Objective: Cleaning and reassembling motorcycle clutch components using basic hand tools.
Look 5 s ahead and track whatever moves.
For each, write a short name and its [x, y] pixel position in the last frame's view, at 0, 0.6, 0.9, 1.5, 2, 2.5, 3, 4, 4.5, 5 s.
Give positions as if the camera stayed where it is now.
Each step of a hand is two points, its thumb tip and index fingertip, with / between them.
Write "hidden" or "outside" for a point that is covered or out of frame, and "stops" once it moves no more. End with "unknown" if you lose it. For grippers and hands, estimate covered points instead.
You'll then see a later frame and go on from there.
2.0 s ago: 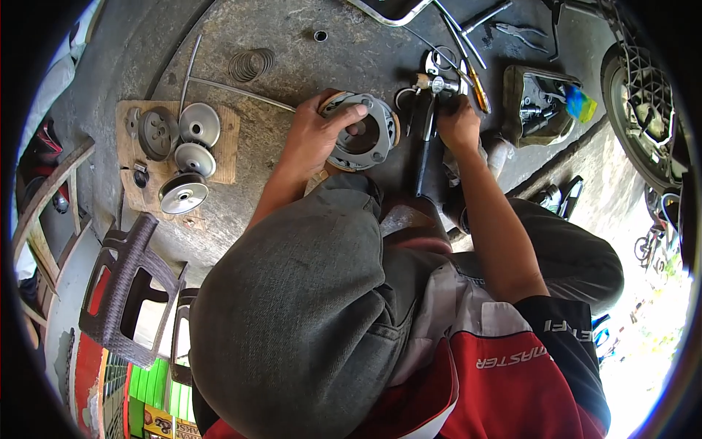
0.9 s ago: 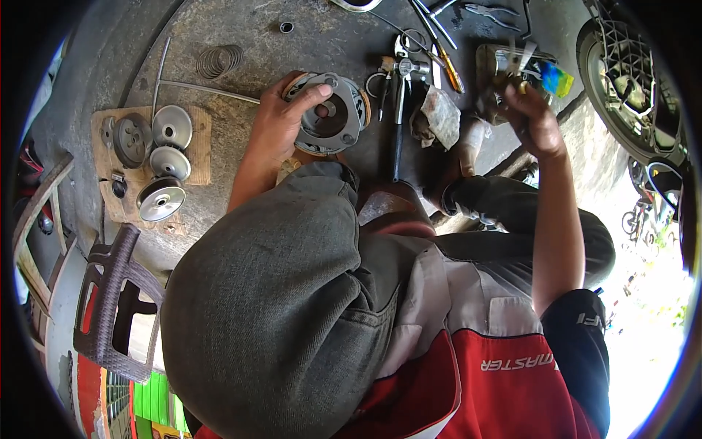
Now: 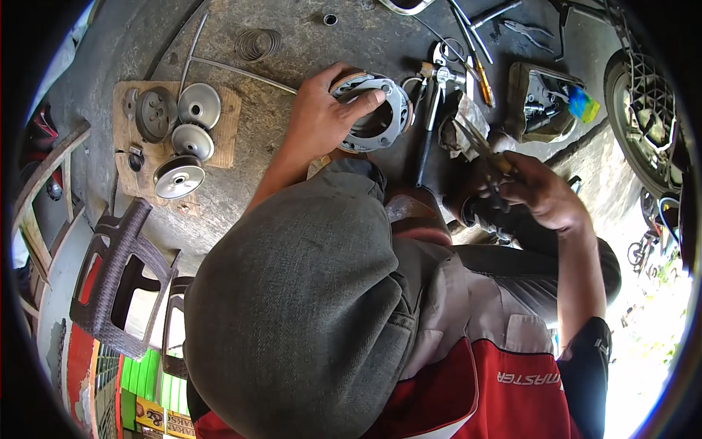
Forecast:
round metal clutch shoe assembly: [373, 112] [365, 103] [364, 101] [365, 107] [373, 116] [368, 82] [366, 64] [378, 72] stops
yellow-handled long-nose pliers: [491, 159] [426, 147] [428, 145] [427, 144] [434, 142] [488, 113] [484, 119] stops
hammer with black grip: [433, 112] [433, 112] [433, 112] [433, 112] [433, 112] [433, 112] [433, 112] [455, 98] [425, 71] [440, 76]
small metal socket: [330, 20] [330, 20] [330, 20] [330, 20] [330, 20] [330, 20] [330, 20] [382, 50] stops
left hand: [383, 95]/[369, 85] [383, 104]/[368, 87] [377, 106]/[366, 86] [374, 110]/[364, 94] [380, 101]/[368, 89] [345, 70]/[342, 73] [349, 79]/[327, 77] [388, 58]/[381, 40] [385, 57]/[376, 42] [384, 58]/[374, 44]
right hand: [495, 187]/[487, 179] [441, 193]/[425, 184] [446, 191]/[426, 177] [435, 188]/[427, 178] [450, 179]/[436, 180] [483, 123]/[494, 117] [366, 86]/[374, 92] [440, 106]/[449, 111] [420, 78]/[422, 96] [417, 78]/[423, 89]

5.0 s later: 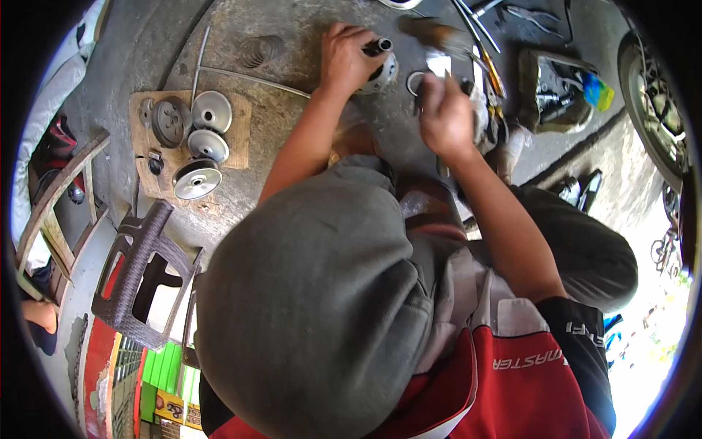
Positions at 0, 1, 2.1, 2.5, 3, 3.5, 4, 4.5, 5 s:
round metal clutch shoe assembly: [381, 69] [381, 69] [367, 64] [367, 69] [378, 76] [382, 89] [380, 108] [358, 111] [365, 110]
hammer with black grip: [439, 68] [449, 94] stops
small metal socket: [380, 46] [328, 18] stops
dirty grey rag: [479, 112] [479, 112] [479, 112] [479, 112] [479, 112] [482, 113] [485, 114] [489, 116] [474, 92]
left hand: [388, 54]/[376, 41] [329, 43]/[305, 15] [340, 64]/[325, 47] [355, 63]/[345, 43] [374, 78]/[355, 63] [368, 95]/[357, 66] [376, 84]/[376, 78] [347, 85]/[351, 82] [366, 86]/[361, 82]
right hand: [418, 72]/[427, 83] [539, 85]/[539, 82] [537, 89]/[535, 76] [543, 89]/[540, 88] [409, 70]/[410, 69] [397, 69]/[412, 54] [431, 70]/[428, 72] [477, 110]/[491, 106] [496, 110]/[507, 112]

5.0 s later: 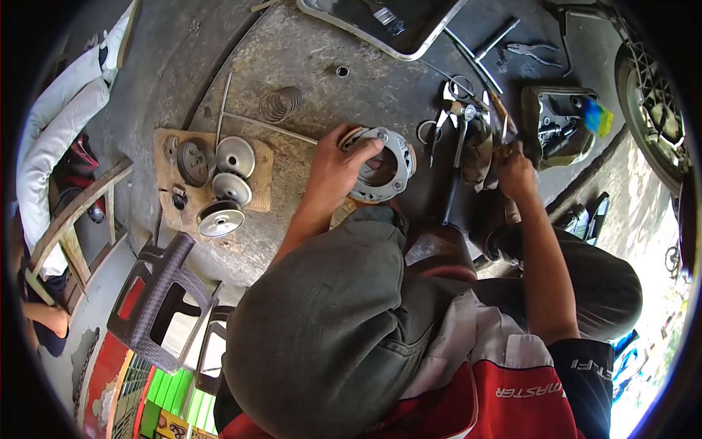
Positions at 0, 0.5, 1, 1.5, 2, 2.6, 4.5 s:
round metal clutch shoe assembly: [378, 165] [371, 158] [368, 153] [366, 149] [368, 152] [375, 165] [384, 171]
yellow-handled long-nose pliers: [506, 143] [460, 177] [434, 195] [428, 189] [428, 191] [488, 150] [469, 54]
dirty grey rag: [477, 157] [477, 157] [477, 157] [477, 157] [477, 157] [477, 157] [437, 127]
left hand: [379, 142]/[375, 137] [379, 144]/[361, 132] [380, 152]/[361, 134] [384, 155]/[365, 138] [380, 158]/[367, 140] [371, 142]/[366, 141] [321, 112]/[380, 127]
right hand: [501, 151]/[512, 151] [458, 201]/[448, 194] [433, 229]/[440, 220] [435, 247]/[430, 212] [433, 228]/[434, 218] [479, 177]/[473, 175] [425, 122]/[431, 110]

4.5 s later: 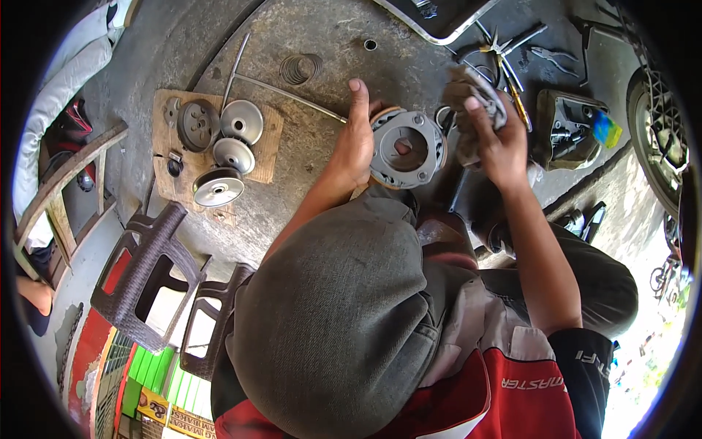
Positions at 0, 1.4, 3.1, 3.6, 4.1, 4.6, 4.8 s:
round metal clutch shoe assembly: [406, 148] [567, 415] [627, 315] [629, 283] [625, 300] stops
dirty grey rag: [474, 110] [628, 345] [645, 312] [644, 305] [642, 320] [642, 303] [642, 292]
right hand: [457, 105]/[461, 95] [659, 247]/[642, 188] [652, 245]/[652, 189] [655, 241]/[655, 182] [653, 255]/[660, 189] [652, 241]/[649, 186] [656, 231]/[647, 179]

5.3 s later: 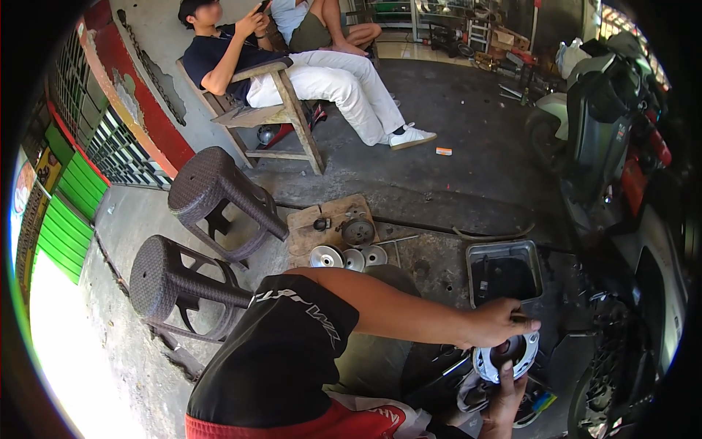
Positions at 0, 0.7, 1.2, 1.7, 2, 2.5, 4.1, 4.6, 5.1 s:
round metal clutch shoe assembly: [506, 351] [593, 389] [579, 387] [581, 393] [579, 395] [577, 399] [572, 403] stops
dirty grey rag: [476, 391] [557, 415] [543, 418] [544, 422] [539, 425] [535, 430] [530, 433] stops
left hand: [541, 322]/[528, 325] [366, 255]/[392, 276] [367, 257]/[391, 274] [297, 192]/[366, 174] [309, 185]/[421, 142] [91, 324]/[135, 257] unknown
right hand: [509, 369]/[515, 345] [590, 399]/[585, 387] [576, 403]/[573, 389] [575, 406]/[573, 388] [573, 405]/[571, 388] [569, 410]/[569, 397] stops

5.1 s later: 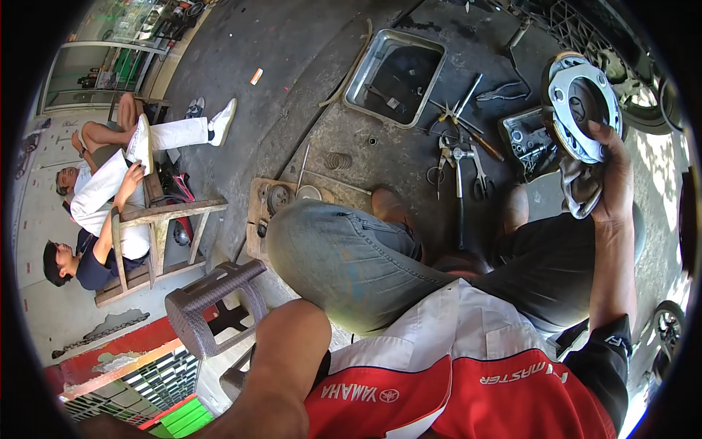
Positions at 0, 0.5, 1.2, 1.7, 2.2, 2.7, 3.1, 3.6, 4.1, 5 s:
round metal clutch shoe assembly: [582, 108] [581, 110] [505, 88] [444, 133] [431, 111] [404, 127] [408, 128] [398, 158] [404, 167] [270, 154]
dirty grey rag: [579, 187] [578, 190] [539, 179] [499, 176] [464, 160] [438, 143] [444, 149] [492, 140] [473, 200] [572, 125]
right hand: [594, 126]/[573, 109] [591, 122]/[572, 114] [529, 100]/[510, 69] [463, 73]/[435, 91] [440, 113]/[437, 110] [459, 163]/[434, 155] [456, 158]/[433, 140] [493, 149]/[476, 131] [453, 180]/[465, 182] [583, 123]/[552, 88]

